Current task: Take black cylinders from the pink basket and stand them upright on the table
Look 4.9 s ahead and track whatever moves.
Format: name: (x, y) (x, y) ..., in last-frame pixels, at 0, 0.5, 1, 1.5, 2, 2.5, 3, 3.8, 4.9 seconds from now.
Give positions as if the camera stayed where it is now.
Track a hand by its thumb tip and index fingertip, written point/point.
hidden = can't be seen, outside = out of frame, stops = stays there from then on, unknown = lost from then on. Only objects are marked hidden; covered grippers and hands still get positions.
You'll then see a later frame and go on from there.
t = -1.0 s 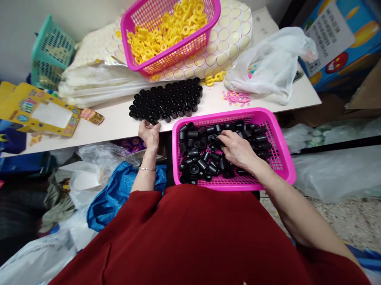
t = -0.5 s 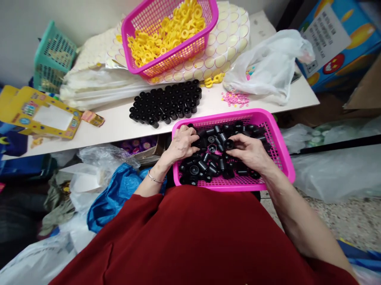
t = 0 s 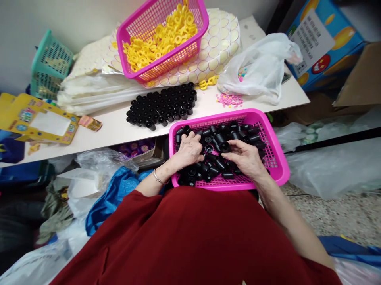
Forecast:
black plastic cylinder: (225, 146) (231, 146) (263, 156) (265, 166) (268, 168) (260, 167) (234, 161) (136, 126) (143, 127)
black plastic cylinder: hidden hidden hidden hidden (240, 162) (242, 162) (225, 160) (132, 124) (139, 125)
left hand: (200, 155)/(196, 152) (199, 156)/(210, 149) (217, 166)/(222, 168) (225, 165)/(231, 164) (233, 166)/(238, 162) (242, 170)/(241, 167) (233, 167)/(232, 160) (142, 127)/(137, 126) (222, 152)/(225, 149)
right hand: (219, 154)/(222, 145) (226, 152)/(228, 144) (253, 158)/(258, 149) (254, 168)/(258, 160) (256, 170)/(260, 160) (250, 170)/(248, 159) (226, 165)/(231, 154) (222, 146)/(220, 143) (233, 154)/(230, 145)

